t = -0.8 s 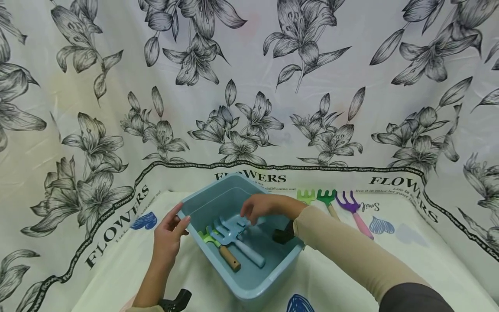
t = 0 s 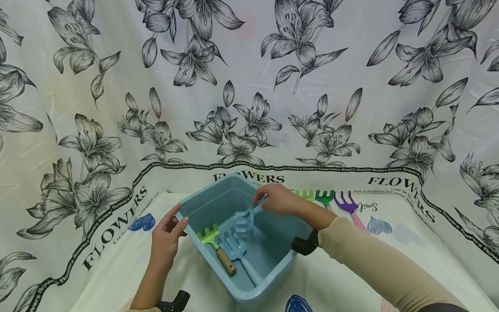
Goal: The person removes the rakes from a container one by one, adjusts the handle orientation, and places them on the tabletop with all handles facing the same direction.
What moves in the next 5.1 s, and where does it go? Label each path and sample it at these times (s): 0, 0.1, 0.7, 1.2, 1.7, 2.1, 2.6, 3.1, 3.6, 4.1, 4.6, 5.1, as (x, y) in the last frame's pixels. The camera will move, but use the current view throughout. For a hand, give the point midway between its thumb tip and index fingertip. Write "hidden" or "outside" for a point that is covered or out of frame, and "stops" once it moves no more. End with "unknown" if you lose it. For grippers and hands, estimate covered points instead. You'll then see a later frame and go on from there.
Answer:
light blue toy rake: (252, 213) (255, 205) (280, 186) (321, 192) (353, 203) (373, 207) (383, 212) (378, 212) stops
right hand: (254, 205) (257, 200) (292, 187) (333, 195) (364, 208) (383, 213) (397, 220) (387, 224) (383, 224) (378, 216) (342, 199) (303, 195)

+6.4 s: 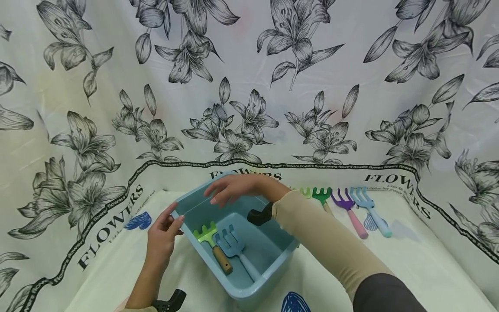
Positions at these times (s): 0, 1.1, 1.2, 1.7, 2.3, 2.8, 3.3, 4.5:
lime green rake with wooden handle: (214, 246) (214, 246) (214, 246) (213, 245) (213, 235) (220, 226) (219, 214) (284, 176)
right hand: (202, 201) (202, 248) (204, 251) (209, 264) (210, 245) (211, 219) (219, 204) (303, 175)

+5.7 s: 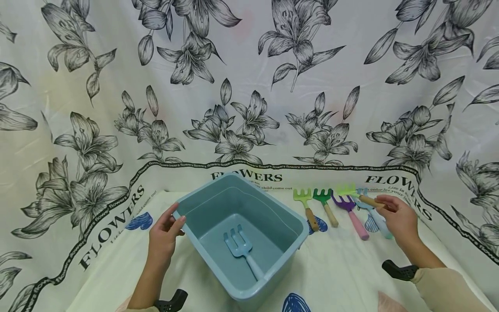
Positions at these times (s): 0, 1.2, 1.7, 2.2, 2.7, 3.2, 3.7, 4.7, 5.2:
lime green rake with wooden handle: (361, 198) (401, 216) (397, 214) (390, 210) stops
right hand: (374, 204) (417, 221) (412, 229) (405, 230) (392, 216) (354, 188) (307, 179) (224, 205) (210, 230)

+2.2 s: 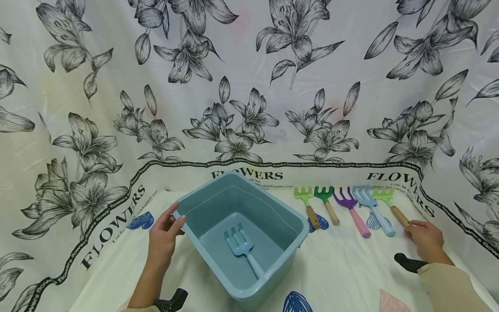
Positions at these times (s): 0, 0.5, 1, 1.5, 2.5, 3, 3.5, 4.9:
right hand: (407, 228) (394, 213) (354, 186) (306, 177) (223, 204) (209, 229) (224, 249) (223, 248)

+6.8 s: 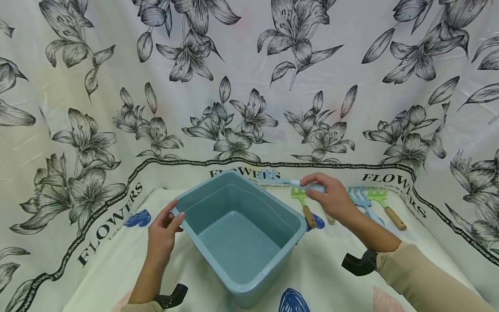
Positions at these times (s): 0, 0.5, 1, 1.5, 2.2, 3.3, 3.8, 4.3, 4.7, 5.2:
light blue toy garden fork: (290, 183) (307, 208) (316, 227) (322, 246) (319, 261) stops
right hand: (300, 189) (311, 214) (317, 236) (319, 256) (308, 281) (313, 280) (316, 251) (311, 214) (307, 212) (306, 215)

